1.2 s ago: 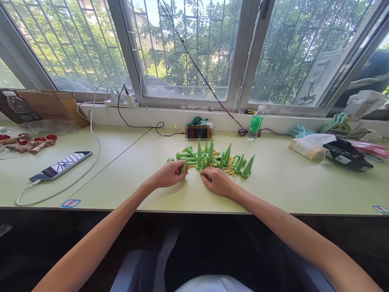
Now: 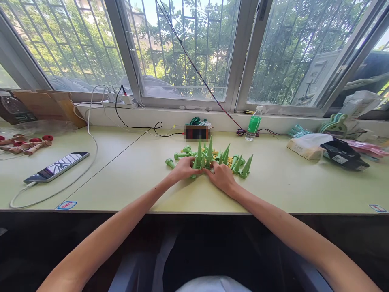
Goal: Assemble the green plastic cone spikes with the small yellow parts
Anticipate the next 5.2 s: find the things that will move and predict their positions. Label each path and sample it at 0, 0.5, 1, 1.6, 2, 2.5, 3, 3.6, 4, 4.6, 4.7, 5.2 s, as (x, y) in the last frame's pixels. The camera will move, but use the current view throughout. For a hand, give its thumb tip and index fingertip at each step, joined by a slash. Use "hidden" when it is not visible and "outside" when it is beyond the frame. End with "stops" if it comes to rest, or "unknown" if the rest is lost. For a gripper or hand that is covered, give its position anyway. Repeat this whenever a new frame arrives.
green plastic cone spike: (195, 166) (194, 166) (202, 164) (207, 169) stops
left hand: (203, 172)/(197, 168) (202, 173)/(197, 166) (206, 166)/(197, 170) (211, 174)/(202, 177) (211, 175)/(201, 178) (212, 175)/(202, 178) (212, 177)/(202, 179) (211, 175)/(203, 178) (209, 175)/(204, 178) (208, 173)/(204, 178) (208, 173)/(205, 177) (208, 174)/(209, 175)
right hand: (204, 169)/(211, 168) (205, 168)/(211, 168) (208, 170)/(213, 177) (224, 167)/(225, 165) (220, 168)/(220, 164) (219, 169)/(219, 167) (226, 168)/(226, 165) (229, 168)/(228, 167) (228, 168)/(228, 168) (225, 166)/(226, 166) (224, 165)/(225, 166) (220, 173)/(219, 175)

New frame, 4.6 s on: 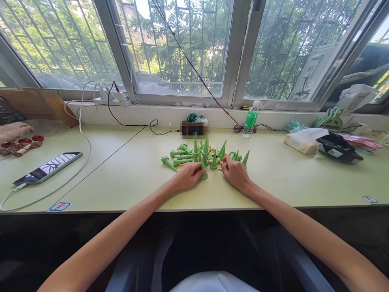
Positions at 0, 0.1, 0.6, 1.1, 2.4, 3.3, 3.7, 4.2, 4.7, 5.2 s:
small yellow plastic part: (221, 164) (221, 162) (215, 168) (212, 171) stops
right hand: (222, 163)/(223, 163) (221, 162)/(222, 163) (216, 170)/(216, 172) (215, 172)/(214, 173) (215, 172)/(212, 173) (213, 172)/(214, 176) (213, 172)/(214, 176) (213, 174)/(210, 170) stops

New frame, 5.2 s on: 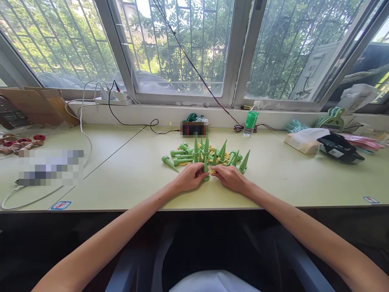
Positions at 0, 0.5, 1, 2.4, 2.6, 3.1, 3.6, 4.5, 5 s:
left hand: (208, 174)/(200, 176) (209, 173)/(204, 176) (210, 174)/(209, 174) (210, 173)/(208, 172) (210, 176)/(209, 176) (209, 178)/(209, 179) (208, 175)/(208, 176) (209, 177)/(207, 178) (209, 176)/(210, 175)
right hand: (213, 174)/(210, 171) (213, 173)/(216, 177) (215, 172)/(218, 178) (213, 175)/(210, 171) (213, 175)/(213, 176) (213, 174)/(218, 180) (213, 173)/(211, 169) (214, 174)/(210, 173) (213, 174)/(214, 177)

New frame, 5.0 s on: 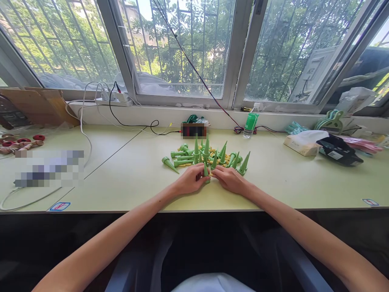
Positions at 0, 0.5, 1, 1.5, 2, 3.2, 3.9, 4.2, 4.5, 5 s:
right hand: (213, 175)/(214, 178) (213, 175)/(211, 176) (215, 174)/(209, 174) (213, 177)/(210, 170) (214, 176)/(210, 173) (213, 178)/(210, 173) (214, 177)/(208, 173) (214, 176)/(209, 175) (214, 176)/(211, 178) (214, 175)/(215, 181)

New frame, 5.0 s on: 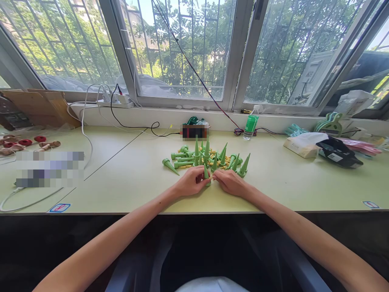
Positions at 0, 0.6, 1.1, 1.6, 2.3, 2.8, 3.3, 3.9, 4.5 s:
right hand: (215, 177)/(216, 182) (214, 179)/(209, 174) (214, 179)/(209, 175) (214, 178)/(213, 181) (213, 178)/(211, 175) (214, 178)/(210, 175) (214, 178)/(210, 176) (213, 178)/(214, 181) (213, 178)/(210, 173)

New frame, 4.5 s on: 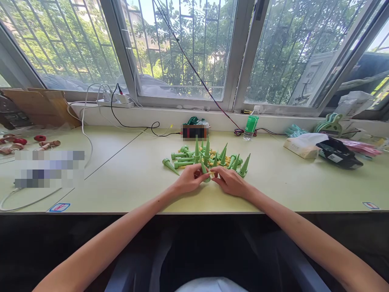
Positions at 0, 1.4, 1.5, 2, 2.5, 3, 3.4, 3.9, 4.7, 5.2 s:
right hand: (213, 178)/(210, 173) (214, 178)/(211, 173) (214, 178)/(211, 172) (214, 177)/(210, 177) (215, 176)/(217, 183) (214, 177)/(210, 172) (214, 178)/(217, 183) (214, 177)/(213, 178) (215, 178)/(210, 176) (215, 178)/(216, 182)

